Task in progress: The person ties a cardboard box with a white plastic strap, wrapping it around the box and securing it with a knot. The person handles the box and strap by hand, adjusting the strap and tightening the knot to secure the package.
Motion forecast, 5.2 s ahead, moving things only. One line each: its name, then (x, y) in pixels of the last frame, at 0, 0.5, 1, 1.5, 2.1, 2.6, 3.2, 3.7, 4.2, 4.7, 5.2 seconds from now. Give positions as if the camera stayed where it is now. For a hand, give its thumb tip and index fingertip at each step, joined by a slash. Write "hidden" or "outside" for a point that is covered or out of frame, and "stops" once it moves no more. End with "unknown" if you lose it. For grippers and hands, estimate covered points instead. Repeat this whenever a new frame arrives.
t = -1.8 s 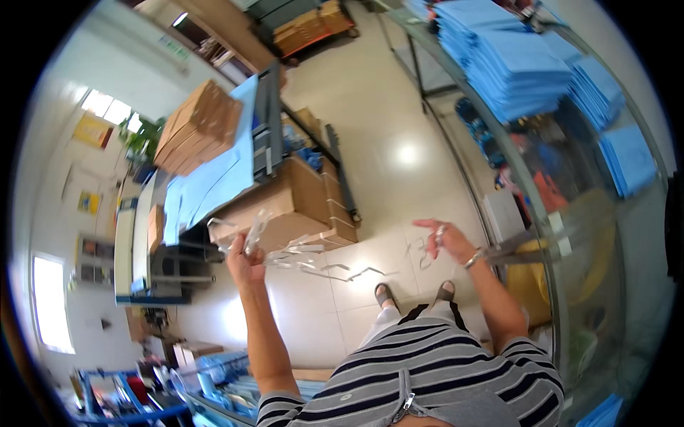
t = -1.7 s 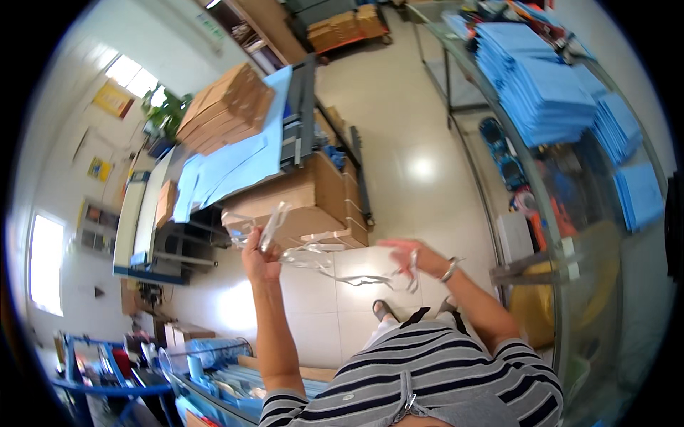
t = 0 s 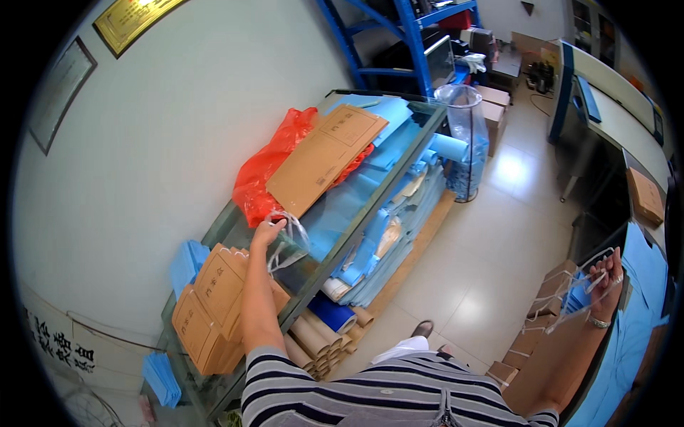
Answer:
long white plastic strap: (572, 294) (523, 239) (547, 163) (552, 177) (552, 181) (599, 167) (608, 155) (611, 148) (627, 141) (648, 125) (651, 196)
left hand: (283, 219)/(277, 226) (461, 203)/(461, 177) (491, 151)/(490, 162) (435, 103)/(433, 110) (464, 113)/(459, 116) (470, 66)/(467, 68) (520, 68)/(516, 69) (542, 70)/(538, 70) (545, 33)/(542, 31) unknown
right hand: (619, 250)/(611, 267) (519, 192)/(525, 175) (592, 176)/(596, 183) (632, 266)/(630, 274) (652, 332)/(649, 330) (660, 299)/(658, 298) unknown

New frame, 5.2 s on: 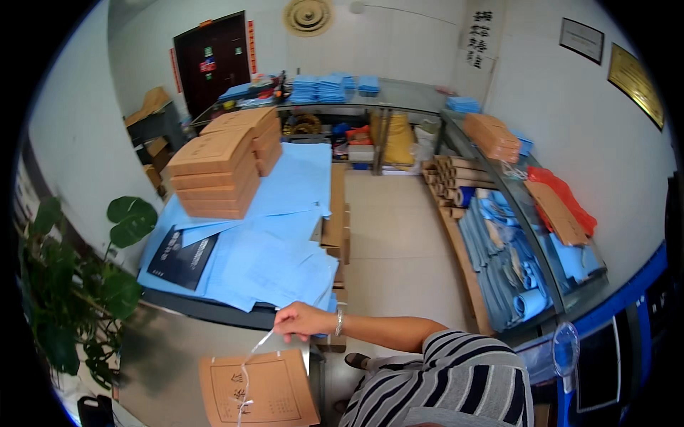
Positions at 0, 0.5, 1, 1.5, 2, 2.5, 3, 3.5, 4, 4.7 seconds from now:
long white plastic strap: (247, 374) (287, 329) (284, 370) (305, 375) (309, 413) outside outside outside outside (441, 236)
short stack of brown file boxes: (259, 391) (259, 391) (259, 391) (259, 391) (259, 391) (259, 391) (256, 395) (286, 393) (355, 350) (431, 211)
left hand: outside/(174, 426) (216, 362)/(214, 361) (259, 360)/(260, 362) (274, 405)/(278, 407) outside outside (286, 419)/(298, 426) (315, 426)/outside (399, 386)/(379, 383) (424, 244)/(417, 247)
right hand: (277, 329)/(278, 333) (303, 318)/(305, 326) (295, 351)/(299, 357) (305, 350)/(314, 352) (326, 329)/(329, 330) (293, 343)/(297, 340) (291, 364)/(306, 353) (327, 380)/(322, 377) (401, 335)/(381, 332) (451, 223)/(444, 227)

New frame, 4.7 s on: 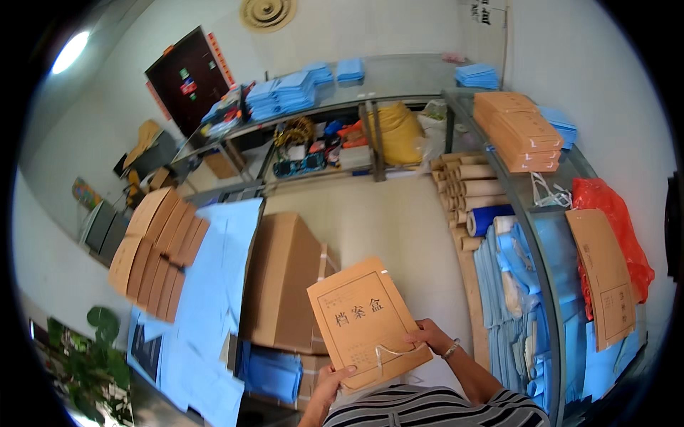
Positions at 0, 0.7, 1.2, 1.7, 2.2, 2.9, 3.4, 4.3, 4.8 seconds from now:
long white plastic strap: (387, 351) (416, 208) (405, 146) (395, 105) (386, 104) (391, 109) (413, 89) (367, 83) (358, 63)
short stack of brown file boxes: (367, 322) (416, 163) (408, 106) (398, 81) (391, 78) (392, 73) (393, 79) stops
left hand: (351, 369)/(351, 362) (394, 196)/(392, 194) (394, 126)/(391, 130) (383, 93)/(384, 99) (375, 90)/(376, 96) (379, 82)/(382, 87) (383, 91)/(383, 100) (366, 69)/(364, 70) (335, 40)/(336, 43)
right hand: (404, 335)/(398, 331) (439, 187)/(434, 190) (426, 124)/(422, 128) (410, 91)/(410, 97) (400, 84)/(401, 91) (416, 101)/(419, 102) (413, 82)/(414, 86) (422, 79)/(421, 81) (428, 52)/(426, 53)

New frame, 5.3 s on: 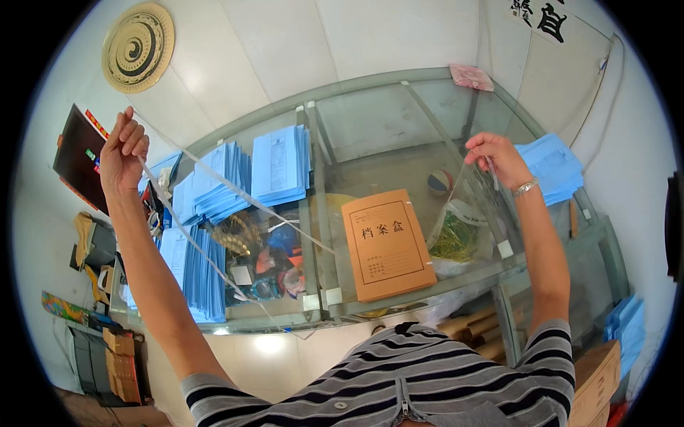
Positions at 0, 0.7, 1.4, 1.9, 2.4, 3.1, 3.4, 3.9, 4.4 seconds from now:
long white plastic strap: (262, 208) (283, 218) (280, 214) (270, 211) (261, 221) (479, 228) stops
left hand: (120, 116)/(133, 107) (174, 146)/(178, 154) (185, 150)/(191, 152) (104, 109)/(116, 96) (85, 107)/(86, 98) (330, 259)/(328, 243) (354, 267)/(352, 256) (347, 265)/(346, 262) (355, 232)/(348, 221)
right hand: (475, 149)/(471, 147) (512, 118)/(509, 118) (517, 60)/(511, 56) (540, 104)/(534, 99) (538, 114)/(533, 108) (431, 233)/(435, 224) (416, 235)/(422, 234) (411, 247)/(413, 249) (426, 303)/(428, 299)

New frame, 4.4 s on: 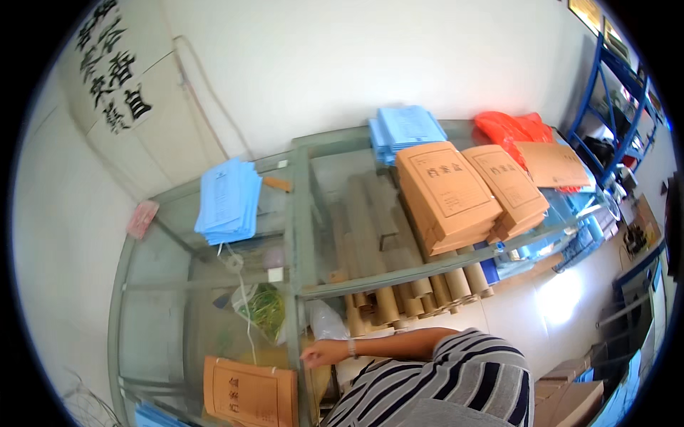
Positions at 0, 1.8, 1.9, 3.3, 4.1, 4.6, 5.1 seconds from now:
tall stack of brown file boxes: (446, 194) (423, 192) (424, 193) (433, 247) (415, 254) (265, 352) (213, 414)
left hand: (231, 412)/(221, 414) (380, 165)/(401, 166) (380, 166)/(401, 168) (390, 280)/(405, 278) (393, 299)/(406, 298) (274, 383)/(273, 376) outside/(239, 418)
right hand: (308, 365)/(306, 361) (458, 188)/(443, 189) (458, 189)/(443, 190) unknown

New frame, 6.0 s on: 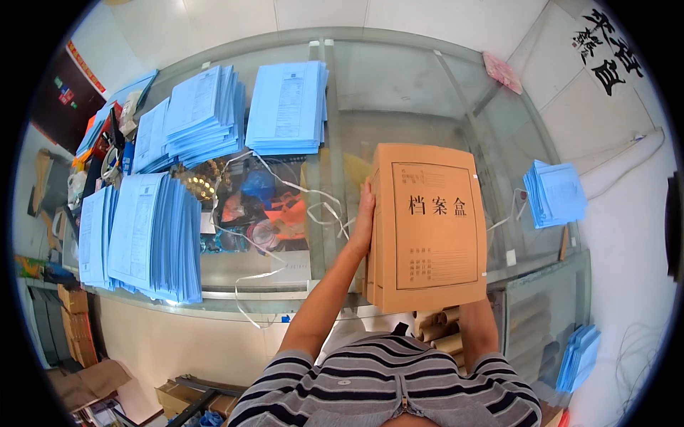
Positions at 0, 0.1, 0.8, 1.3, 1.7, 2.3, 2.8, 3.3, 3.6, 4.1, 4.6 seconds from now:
tall stack of brown file boxes: (427, 226) (429, 227) (439, 247) (458, 275) (481, 315) (491, 338) (491, 338) (491, 338) (491, 338) (491, 338) hidden
short stack of brown file boxes: outside outside outside outside outside outside outside outside outside (510, 402) (489, 266)
left hand: (367, 193)/(373, 181) (367, 194)/(369, 184) (368, 296)/(365, 275) (360, 282)/(357, 264) (365, 292)/(349, 247) (368, 270)/(368, 247) (470, 404)/(481, 389) (533, 417)/(524, 417) (506, 421)/(505, 416) (467, 412)/(481, 388) (384, 299)/(388, 272)

